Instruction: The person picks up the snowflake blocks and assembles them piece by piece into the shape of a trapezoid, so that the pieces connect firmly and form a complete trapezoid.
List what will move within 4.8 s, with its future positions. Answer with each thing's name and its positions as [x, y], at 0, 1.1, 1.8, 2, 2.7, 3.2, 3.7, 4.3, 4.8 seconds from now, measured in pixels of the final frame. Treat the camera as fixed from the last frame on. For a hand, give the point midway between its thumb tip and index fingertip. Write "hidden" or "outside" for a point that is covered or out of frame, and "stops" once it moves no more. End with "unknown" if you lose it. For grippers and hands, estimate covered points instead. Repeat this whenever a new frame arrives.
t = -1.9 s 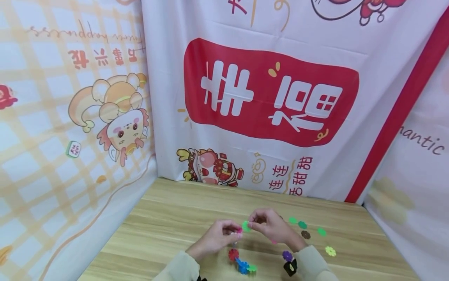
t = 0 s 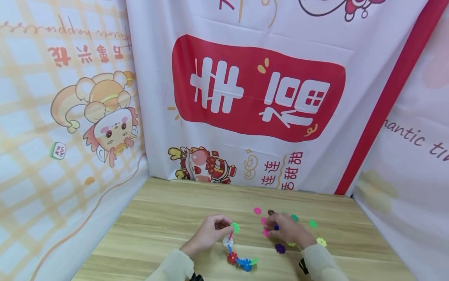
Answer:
multicolored snowflake block chain: [232, 256] [232, 256] [231, 256] [230, 256] [228, 257] [228, 257] [225, 257] stops
pink snowflake block: [267, 233] [248, 218] [239, 221] [239, 222] [240, 223] [240, 224] [239, 227] [235, 227] [233, 225]
right hand: [261, 230] [245, 216] [236, 221] [235, 221] [237, 221] [236, 222] [236, 224] [234, 225] [235, 219]

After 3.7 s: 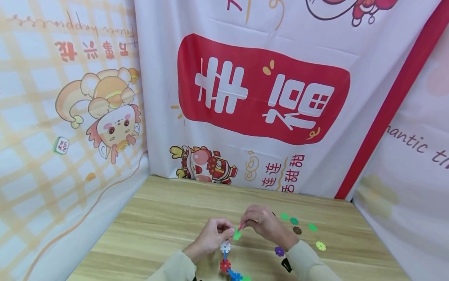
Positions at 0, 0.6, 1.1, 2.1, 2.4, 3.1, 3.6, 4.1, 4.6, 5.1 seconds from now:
light green snowflake block: [237, 235] [234, 233] [232, 233] [230, 232] [230, 232] [230, 233] [231, 234] [231, 234] [230, 237] [226, 237]
pink snowflake block: [241, 227] [237, 227] [234, 225] [231, 221] [231, 222] [232, 223] [233, 223] [234, 227] [230, 228] [226, 230]
pink snowflake block: hidden hidden hidden [258, 211] [260, 215] [248, 212] [237, 215] [233, 221] [234, 221] [229, 222]
left hand: [232, 231] [233, 225] [234, 226] [230, 222] [230, 222] [231, 222] [232, 222] [232, 224] [233, 222] [229, 221]
right hand: [238, 224] [236, 225] [236, 220] [253, 213] [255, 214] [245, 211] [234, 213] [230, 218] [233, 219] [261, 215]

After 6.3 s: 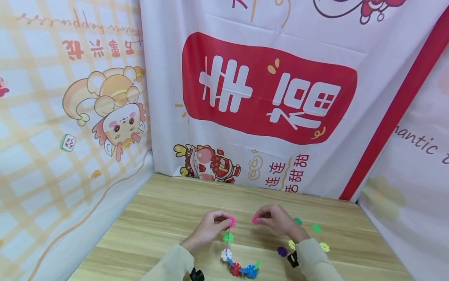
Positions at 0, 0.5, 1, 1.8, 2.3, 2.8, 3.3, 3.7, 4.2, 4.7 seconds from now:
pink snowflake block: [255, 219] [244, 219] [240, 220] [238, 221] [237, 221] stops
purple snowflake block: [282, 251] [282, 251] [282, 251] [282, 251] [282, 251] [282, 251] [282, 251] [281, 251] [269, 232] [254, 221]
right hand: [251, 220] [240, 220] [236, 220] [235, 220] [233, 221] [245, 225] [276, 246] [275, 250] [266, 231] [252, 219]

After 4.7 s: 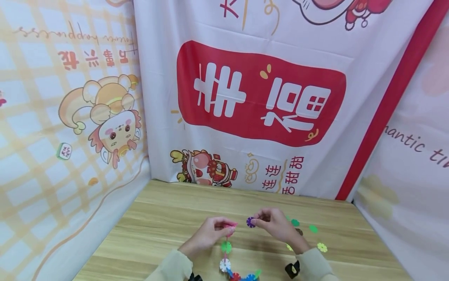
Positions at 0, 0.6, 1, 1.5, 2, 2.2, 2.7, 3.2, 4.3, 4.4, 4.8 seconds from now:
light green snowflake block: [226, 247] [225, 247] [224, 247] [222, 252] [221, 254] stops
pink snowflake block: [229, 233] [228, 233] [227, 233] [224, 236] stops
purple snowflake block: [251, 222] [243, 221] [238, 224] [234, 225] stops
dark blue snowflake block: [278, 231] [278, 231] [278, 231] [278, 231] [278, 231] [278, 231] [279, 230] [272, 231] [241, 219] stops
right hand: [249, 221] [240, 221] [236, 223] [232, 222] [257, 217] [269, 221] [274, 232] [270, 230] [240, 219] stops

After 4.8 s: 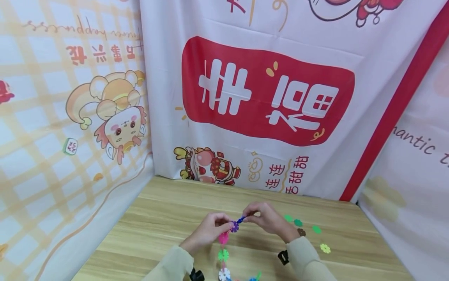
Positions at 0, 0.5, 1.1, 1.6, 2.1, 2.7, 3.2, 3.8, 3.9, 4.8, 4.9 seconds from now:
purple snowflake block: [234, 226] [235, 228] [232, 229] [232, 229] [231, 228] [224, 220] [230, 225] [231, 226] [231, 226] [227, 230] [227, 232]
dark blue snowflake block: [241, 220] [239, 221] [236, 222] [236, 221] [234, 219] [226, 210] [233, 215] [234, 218] [234, 218] [230, 222] [230, 223]
yellow snowflake block: [294, 246] [294, 246] [294, 246] [294, 246] [293, 247] [268, 219] [252, 209] [241, 213] [241, 213] [234, 217] [233, 218]
left hand: [231, 224] [232, 225] [235, 222] [234, 222] [232, 220] [224, 211] [231, 217] stops
right hand: [239, 220] [238, 219] [242, 222] [284, 240] [286, 244] [265, 218] [250, 209] [240, 212] [239, 212] [234, 216] [234, 217]

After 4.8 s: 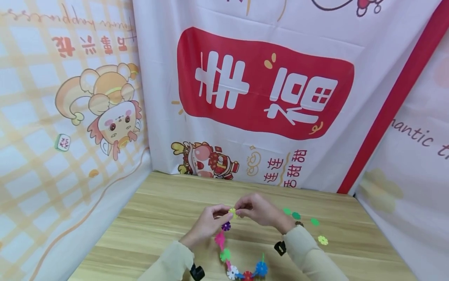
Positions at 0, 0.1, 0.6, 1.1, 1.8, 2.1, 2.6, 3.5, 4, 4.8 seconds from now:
multicolored snowflake block chain: [226, 258] [226, 259] [226, 261] [226, 261] [226, 261] [226, 261] [227, 264] [227, 266] [227, 269] [224, 267]
light green snowflake block: [225, 255] [226, 257] [225, 260] [226, 260] [225, 260] [226, 261] [227, 263] [227, 267] [227, 271] [227, 273]
pink snowflake block: [222, 247] [222, 248] [221, 251] [222, 251] [222, 253] [222, 254] [223, 255] [223, 259] [222, 263] [222, 265]
pink snowflake block: [220, 239] [220, 241] [219, 243] [220, 243] [219, 244] [219, 245] [219, 247] [220, 250] [218, 255] [218, 257]
purple snowflake block: [226, 226] [226, 227] [223, 228] [225, 228] [224, 228] [223, 230] [224, 231] [224, 233] [222, 238] [221, 239]
dark blue snowflake block: [229, 218] [228, 219] [226, 221] [227, 221] [226, 221] [226, 222] [227, 223] [226, 225] [224, 230] [223, 232]
yellow snowflake block: [232, 213] [232, 214] [229, 214] [229, 214] [230, 214] [230, 215] [231, 216] [231, 218] [230, 224] [228, 226]
brown snowflake block: [273, 210] [273, 210] [273, 210] [272, 210] [264, 210] [257, 211] [243, 214] [237, 216] [236, 219] [233, 220]
right hand: [232, 212] [233, 213] [273, 203] [269, 208] [264, 211] [255, 212] [242, 216] [235, 216] [233, 219] [281, 208]

